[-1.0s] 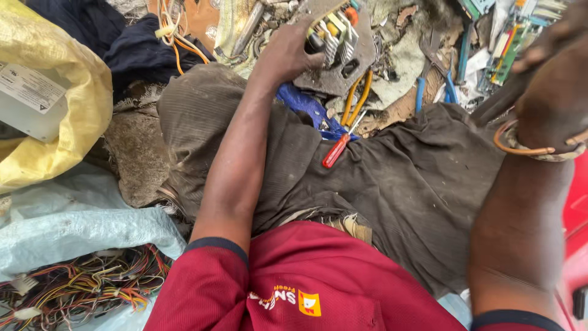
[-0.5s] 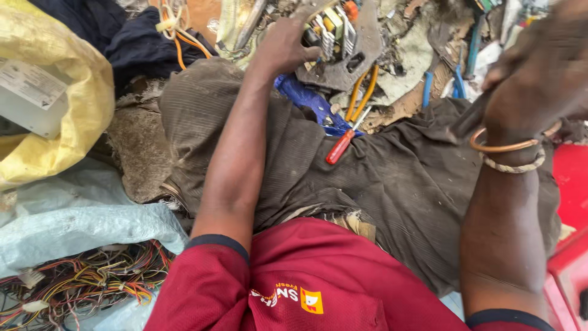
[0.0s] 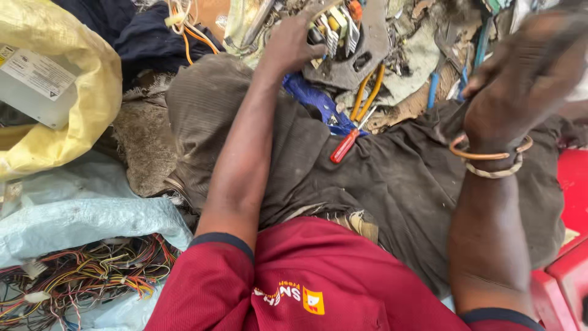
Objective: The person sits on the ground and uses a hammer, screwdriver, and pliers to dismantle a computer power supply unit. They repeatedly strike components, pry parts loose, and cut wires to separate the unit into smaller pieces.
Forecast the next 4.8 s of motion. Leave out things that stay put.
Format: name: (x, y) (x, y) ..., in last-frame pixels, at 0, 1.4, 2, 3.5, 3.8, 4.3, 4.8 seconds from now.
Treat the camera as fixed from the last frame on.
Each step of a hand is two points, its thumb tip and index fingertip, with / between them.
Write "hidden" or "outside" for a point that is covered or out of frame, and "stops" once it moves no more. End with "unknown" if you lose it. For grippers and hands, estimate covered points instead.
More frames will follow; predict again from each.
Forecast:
metal hammer: (458, 120) (378, 91) (397, 122) (400, 109) (412, 95) stops
power supply circuit board: (334, 28) (323, 38) (325, 37) hidden (348, 44) (335, 34) (296, 12)
finned aluminium heat sink: (351, 34) hidden (341, 42) hidden (374, 56) (366, 57) (379, 74)
left hand: (324, 49)/(315, 3) (320, 26)/(302, 9) (318, 19)/(302, 10) unknown
right hand: (519, 55)/(512, 36) (375, 109)/(376, 119) (384, 106)/(403, 92) (393, 107)/(409, 90) (365, 82)/(381, 77) (364, 68)/(378, 58) (393, 84)/(393, 73)

